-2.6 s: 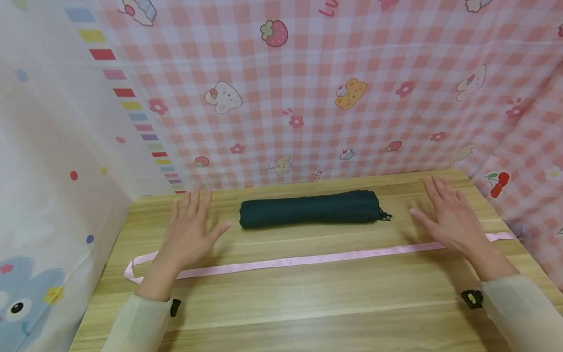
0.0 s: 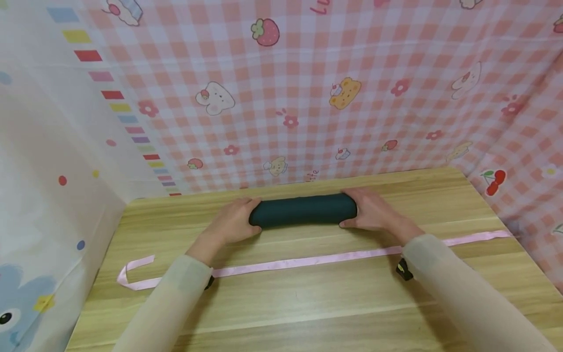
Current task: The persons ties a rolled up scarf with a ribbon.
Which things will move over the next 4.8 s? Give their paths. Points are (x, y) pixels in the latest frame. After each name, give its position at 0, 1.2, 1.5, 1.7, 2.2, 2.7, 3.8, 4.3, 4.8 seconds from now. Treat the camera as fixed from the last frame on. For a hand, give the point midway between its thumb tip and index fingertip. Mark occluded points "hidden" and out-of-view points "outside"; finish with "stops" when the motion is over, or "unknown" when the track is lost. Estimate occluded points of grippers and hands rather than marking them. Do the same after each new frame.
rolled dark green scarf: (305, 210) (305, 209) (305, 208) (305, 209) (306, 208) (308, 208) (312, 226) (312, 237) (308, 245)
left hand: (261, 212) (260, 212) (259, 210) (258, 210) (257, 203) (258, 193) (271, 186) (281, 187) (290, 189)
right hand: (336, 206) (341, 205) (342, 206) (342, 207) (345, 208) (346, 213) (340, 245) (330, 261) (319, 273)

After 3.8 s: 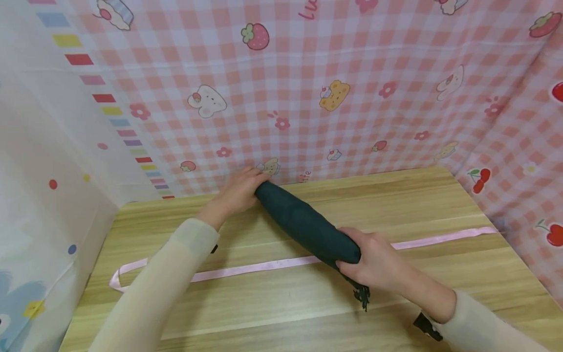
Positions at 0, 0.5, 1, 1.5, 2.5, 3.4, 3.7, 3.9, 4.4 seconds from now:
rolled dark green scarf: (304, 226) (304, 237) (300, 245) (300, 251) (298, 257) stops
left hand: (264, 187) (274, 188) (283, 190) (288, 196) (289, 199) (277, 191) (267, 189) (260, 189) (237, 202)
right hand: (332, 244) (323, 260) (312, 271) (307, 283) (305, 302) (326, 271) (346, 253) (359, 243) (390, 227)

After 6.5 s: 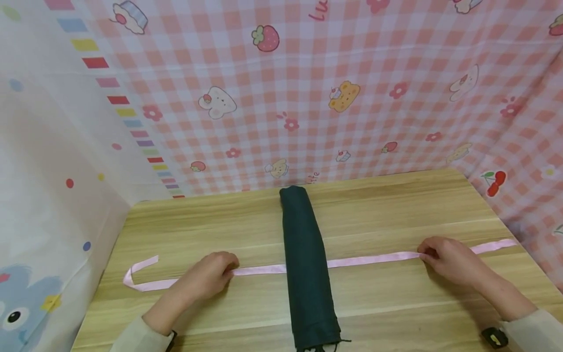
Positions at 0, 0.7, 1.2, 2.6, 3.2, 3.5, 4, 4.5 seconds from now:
pink satin ribbon: (281, 269) (282, 266) (283, 265) (331, 264) stops
left hand: (235, 268) (237, 249) (243, 240) (281, 228) (298, 226) (305, 227) stops
right hand: (412, 253) (411, 239) (405, 229) (348, 215) (323, 213) (314, 215) (307, 222) (305, 221)

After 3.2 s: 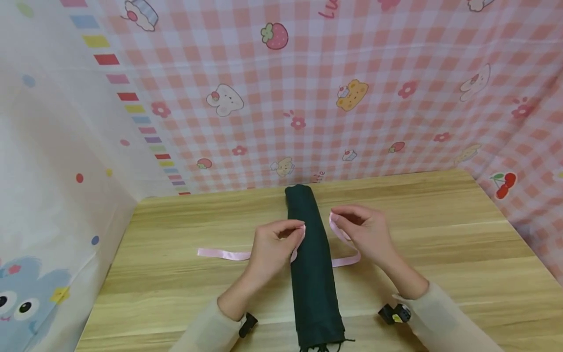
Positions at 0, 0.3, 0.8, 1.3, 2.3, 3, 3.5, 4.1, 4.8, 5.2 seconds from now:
pink satin ribbon: (336, 262) (337, 262) (336, 262) (336, 261) (314, 242) (314, 244) (312, 245) (312, 248) stops
left hand: (303, 225) (310, 226) (313, 226) (311, 227) (307, 228) (295, 231) (272, 232) (239, 240) (213, 248) (202, 252)
right hand: (329, 212) (320, 214) (313, 221) (310, 220) (316, 221) (327, 227) (346, 236) (364, 237) (395, 238) (407, 243)

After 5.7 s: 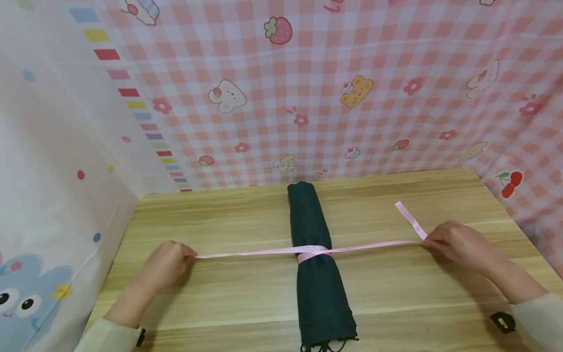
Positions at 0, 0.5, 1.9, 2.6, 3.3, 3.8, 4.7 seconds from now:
left hand: (196, 255) (202, 259) (250, 258) (248, 262) (248, 251) (250, 244) (260, 230)
right hand: (418, 243) (414, 242) (384, 247) (383, 247) (382, 238) (378, 232) (363, 219)

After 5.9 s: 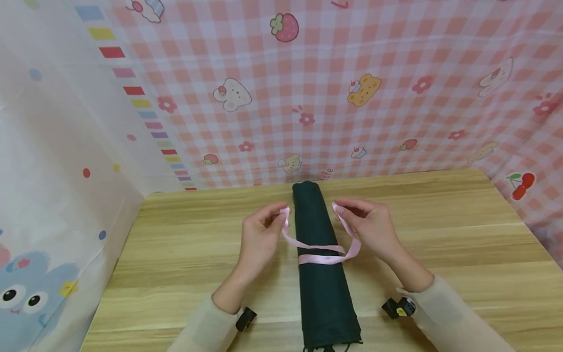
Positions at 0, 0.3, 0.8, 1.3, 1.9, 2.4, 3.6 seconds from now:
left hand: (286, 207) (286, 209) (277, 217) (294, 219) (305, 221) (305, 222) (300, 224)
right hand: (331, 204) (330, 204) (338, 206) (318, 213) (309, 222) (306, 222) (310, 234)

